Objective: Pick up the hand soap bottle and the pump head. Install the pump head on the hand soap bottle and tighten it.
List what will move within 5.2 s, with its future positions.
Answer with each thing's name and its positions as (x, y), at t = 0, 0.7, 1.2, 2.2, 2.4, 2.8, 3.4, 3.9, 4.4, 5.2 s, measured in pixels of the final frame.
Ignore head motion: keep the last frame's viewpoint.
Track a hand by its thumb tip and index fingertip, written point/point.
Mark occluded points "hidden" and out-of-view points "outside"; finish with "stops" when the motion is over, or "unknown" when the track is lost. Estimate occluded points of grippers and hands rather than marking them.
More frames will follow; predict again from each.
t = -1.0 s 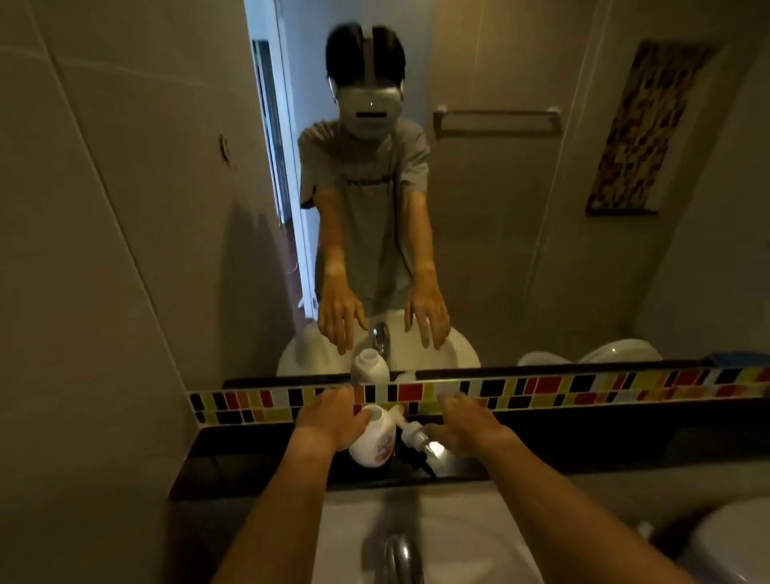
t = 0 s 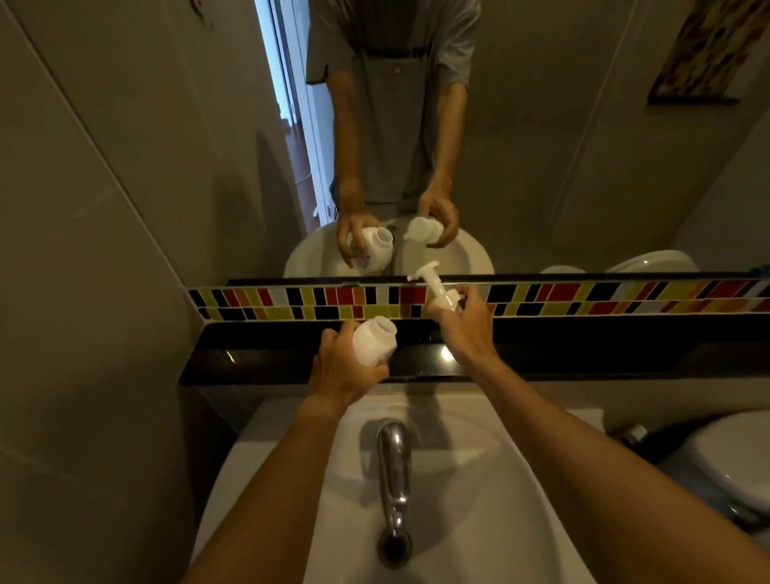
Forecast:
white hand soap bottle with pink label: (371, 344) (435, 333) (451, 316) (476, 331) (467, 332) (465, 334) (466, 330) (466, 322) (465, 322) (472, 336)
white pump head: (443, 295) (493, 264) (481, 274) (504, 263) (497, 268) (489, 265) (488, 260) (481, 254) (488, 255) (495, 268)
left hand: (390, 368)/(363, 330) (460, 357)/(424, 312) (486, 334)/(444, 287) (497, 326)/(477, 300) (497, 332)/(467, 299) (479, 325)/(471, 310) (487, 321)/(470, 300) (487, 310)/(465, 292) (489, 315)/(468, 293) (496, 322)/(475, 304)
right hand: (429, 306)/(444, 292) (476, 269)/(478, 261) (455, 284)/(465, 278) (494, 271)/(474, 273) (469, 276)/(461, 281) (472, 277)/(456, 274) (457, 276)/(447, 274) (479, 264)/(459, 263) (478, 265)/(462, 269) (464, 273)/(461, 281)

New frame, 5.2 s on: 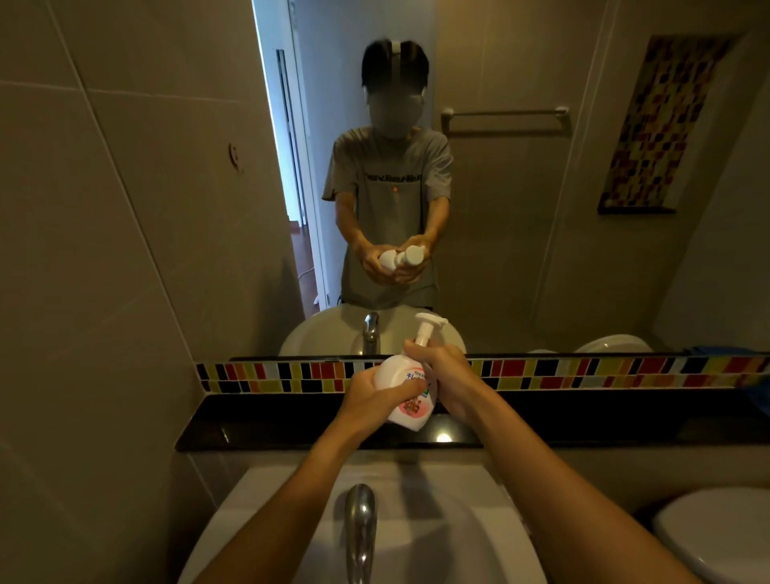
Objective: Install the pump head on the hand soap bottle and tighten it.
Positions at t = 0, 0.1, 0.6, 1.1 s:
white hand soap bottle with pink label: (405, 391) (405, 395) (414, 402) (418, 403)
left hand: (424, 381)/(412, 369) (424, 388)/(410, 373) (425, 390)/(418, 387) (428, 392)/(422, 384)
right hand: (403, 346)/(401, 352) (403, 349)/(400, 356) (419, 341)/(408, 349) (433, 308)/(410, 326)

